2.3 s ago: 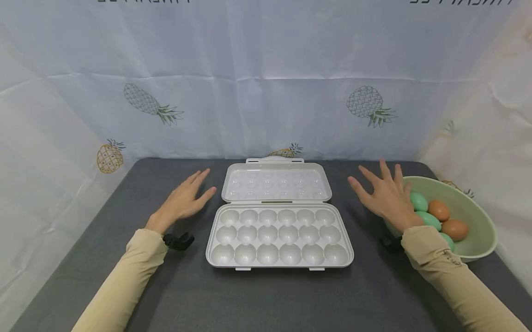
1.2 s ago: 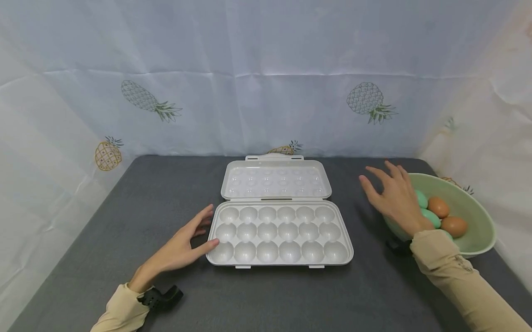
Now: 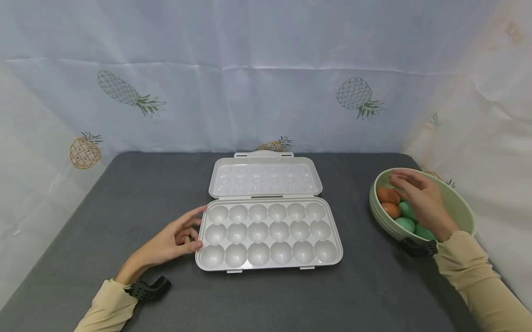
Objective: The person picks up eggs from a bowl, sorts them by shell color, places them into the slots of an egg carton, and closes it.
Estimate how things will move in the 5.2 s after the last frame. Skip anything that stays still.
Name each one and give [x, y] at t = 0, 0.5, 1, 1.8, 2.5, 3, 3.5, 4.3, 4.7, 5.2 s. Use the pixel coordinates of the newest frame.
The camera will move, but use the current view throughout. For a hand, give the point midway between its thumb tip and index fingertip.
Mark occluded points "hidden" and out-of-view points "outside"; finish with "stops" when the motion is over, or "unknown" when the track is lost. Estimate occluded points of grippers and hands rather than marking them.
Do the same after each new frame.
brown egg: [387, 196] [387, 196] [384, 197] [387, 200] [388, 190] [389, 186] [370, 180] [313, 177] [291, 180] [259, 185]
right hand: [395, 176] [393, 181] [381, 192] [379, 198] [385, 189] [388, 183] [372, 178] [312, 177] [289, 180] [255, 185]

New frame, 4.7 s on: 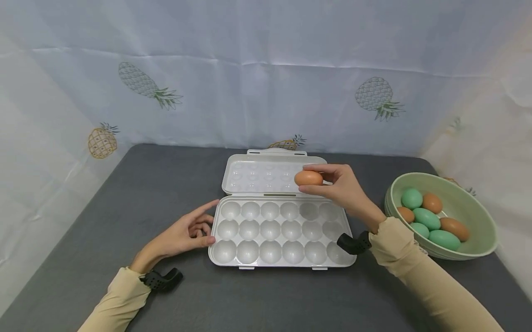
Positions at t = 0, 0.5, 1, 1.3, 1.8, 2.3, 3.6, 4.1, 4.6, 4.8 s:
brown egg: [308, 179] [277, 182] [261, 188] [253, 188] [237, 196] [231, 208] stops
right hand: [304, 179] [269, 183] [253, 191] [242, 187] [229, 199] [225, 210] [221, 213] [222, 209] [240, 191] [250, 188]

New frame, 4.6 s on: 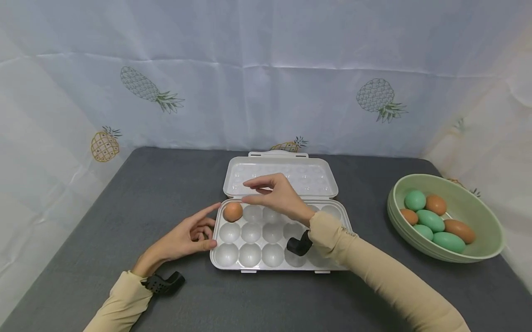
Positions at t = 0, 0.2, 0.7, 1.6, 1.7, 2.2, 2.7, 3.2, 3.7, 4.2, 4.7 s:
right hand: [242, 194] [252, 191] [281, 187] [329, 181] [336, 181] [376, 178] [403, 188] [413, 203] [403, 213] [406, 215] [405, 211]

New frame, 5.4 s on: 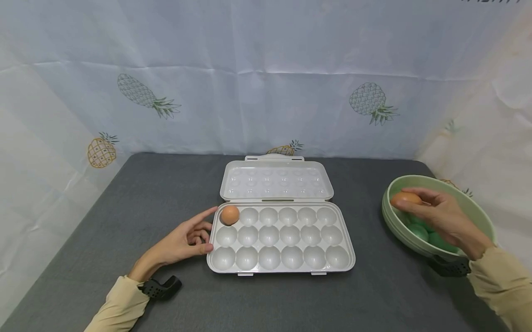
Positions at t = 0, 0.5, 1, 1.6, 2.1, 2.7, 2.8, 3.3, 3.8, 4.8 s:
brown egg: [406, 200] [385, 190] [353, 185] [328, 186] [307, 188] [285, 191] [282, 191] [264, 197] [253, 198] [248, 214]
right hand: [404, 200] [383, 187] [348, 183] [322, 185] [301, 187] [276, 191] [272, 192] [253, 197] [242, 199] [242, 214]

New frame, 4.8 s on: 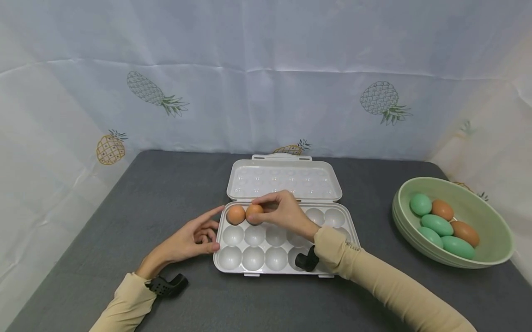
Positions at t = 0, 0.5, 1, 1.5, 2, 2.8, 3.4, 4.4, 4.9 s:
right hand: [248, 214] [248, 216] [253, 209] [272, 200] [307, 193] [380, 187] [403, 189] unknown

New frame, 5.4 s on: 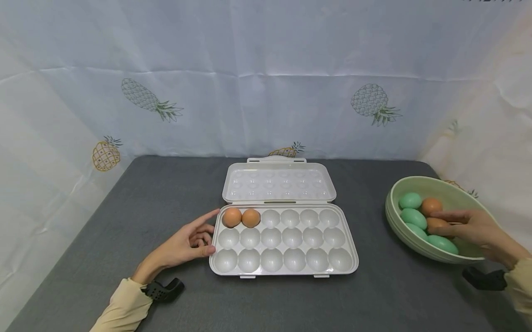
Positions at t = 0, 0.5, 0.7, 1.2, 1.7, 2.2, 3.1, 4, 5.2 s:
brown egg: [440, 227] [431, 223] [430, 220] [424, 201] [403, 184] [372, 177] [318, 184] [289, 192] [272, 204]
right hand: [435, 224] [432, 218] [427, 214] [427, 197] [407, 181] [374, 175] [318, 181] [287, 191] [268, 204]

